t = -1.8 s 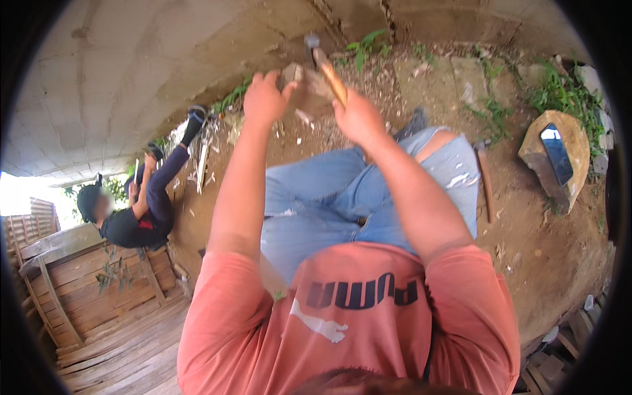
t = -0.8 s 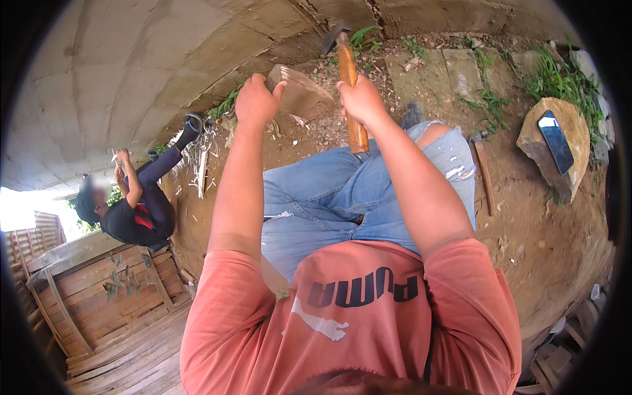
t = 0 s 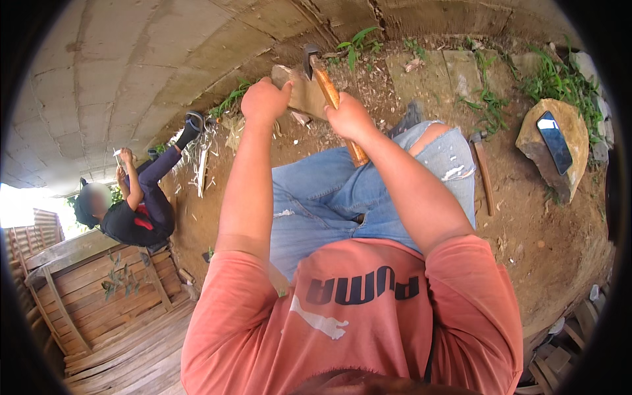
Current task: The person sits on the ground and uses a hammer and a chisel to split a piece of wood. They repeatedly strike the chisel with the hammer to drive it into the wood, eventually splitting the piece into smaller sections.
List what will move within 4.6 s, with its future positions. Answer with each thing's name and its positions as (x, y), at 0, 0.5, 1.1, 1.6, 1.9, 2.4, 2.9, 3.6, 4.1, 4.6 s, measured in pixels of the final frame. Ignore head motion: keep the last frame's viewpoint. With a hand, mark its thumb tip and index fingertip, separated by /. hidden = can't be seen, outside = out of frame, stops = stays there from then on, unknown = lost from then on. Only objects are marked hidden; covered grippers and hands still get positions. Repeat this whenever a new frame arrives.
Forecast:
large hammer with thick orange wooden handle: (332, 97) (338, 85) (336, 80) (334, 73) (329, 94) (346, 91) (337, 87) (340, 98) (340, 101) (345, 105)
left hand: (292, 83)/(269, 88) (278, 60)/(277, 73) (274, 60)/(277, 73) (277, 59)/(278, 72) (277, 61)/(269, 73) stops
right hand: (326, 107)/(333, 104) (331, 94)/(337, 95) (328, 94)/(336, 93) (325, 91)/(334, 85) (328, 106)/(337, 101) (338, 104)/(347, 105) (329, 93)/(337, 96) (336, 104)/(346, 102) (335, 107)/(342, 109) (340, 113)/(349, 112)

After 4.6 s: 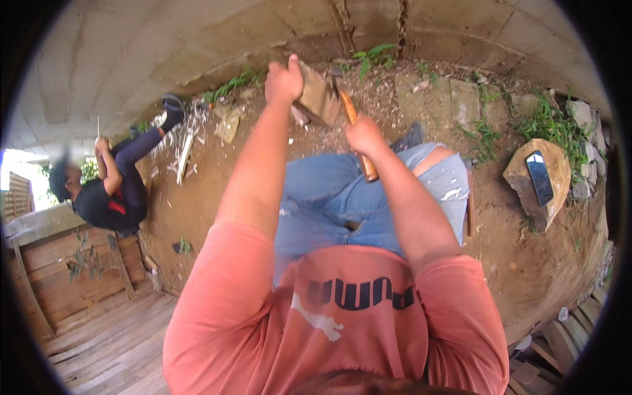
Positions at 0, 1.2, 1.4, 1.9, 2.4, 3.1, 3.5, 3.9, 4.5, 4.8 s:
large hammer with thick orange wooden handle: (352, 115) (365, 81) (348, 109) (343, 105) (348, 94) (351, 108) (352, 106) (349, 109) (350, 93) (348, 104)
right hand: (346, 122)/(354, 122) (347, 98)/(352, 98) (342, 119)/(351, 116) (339, 111)/(347, 110) (340, 106)/(348, 106) (344, 112)/(350, 115) (340, 110)/(349, 113) (343, 113)/(350, 111) (343, 98)/(350, 101) (342, 108)/(349, 109)

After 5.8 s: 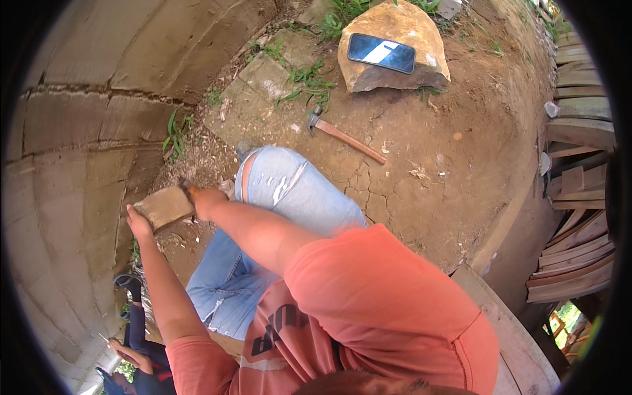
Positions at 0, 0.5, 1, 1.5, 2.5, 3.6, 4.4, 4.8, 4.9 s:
large hammer with thick orange wooden handle: (192, 192) (188, 182) (188, 186) (216, 166) (225, 164) (196, 184) (193, 181) stops
right hand: (200, 209)/(198, 201) (187, 215)/(187, 206) (184, 212)/(183, 205) (204, 167)/(205, 161) (210, 162)/(214, 164) (184, 173)/(185, 172) (179, 198)/(180, 195) (176, 192)/(178, 190) (177, 191)/(179, 190)

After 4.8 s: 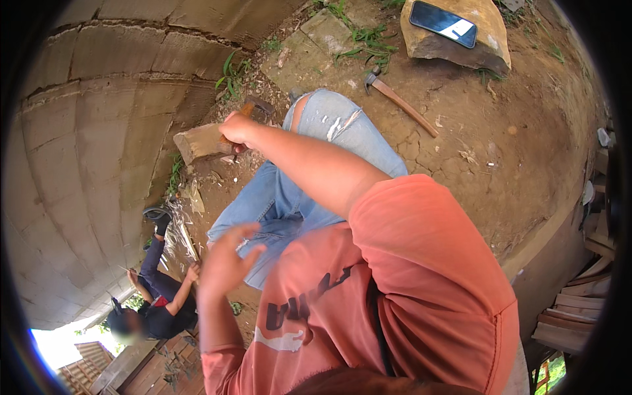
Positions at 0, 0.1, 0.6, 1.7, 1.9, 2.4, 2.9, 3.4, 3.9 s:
large hammer with thick orange wooden handle: (243, 116) (242, 119) (238, 125) (242, 118) (237, 123) (239, 122) (233, 130) stops
left hand: (260, 253)/(255, 234) (247, 259)/(218, 193) (114, 198)/(89, 148) (167, 228)/(154, 147) (268, 253)/(263, 250) (270, 300)/(260, 295) (267, 292)/(262, 293) stops

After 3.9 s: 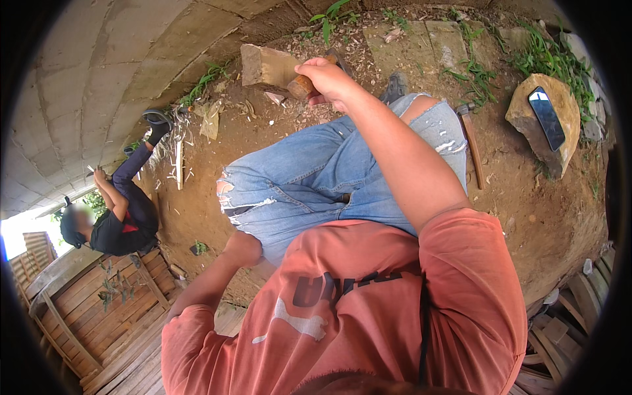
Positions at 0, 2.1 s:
large hammer with thick orange wooden handle: (312, 78) (319, 39)
left hand: (257, 255)/(249, 254) (266, 252)/(263, 248)
right hand: (296, 69)/(301, 72) (326, 87)/(327, 77)

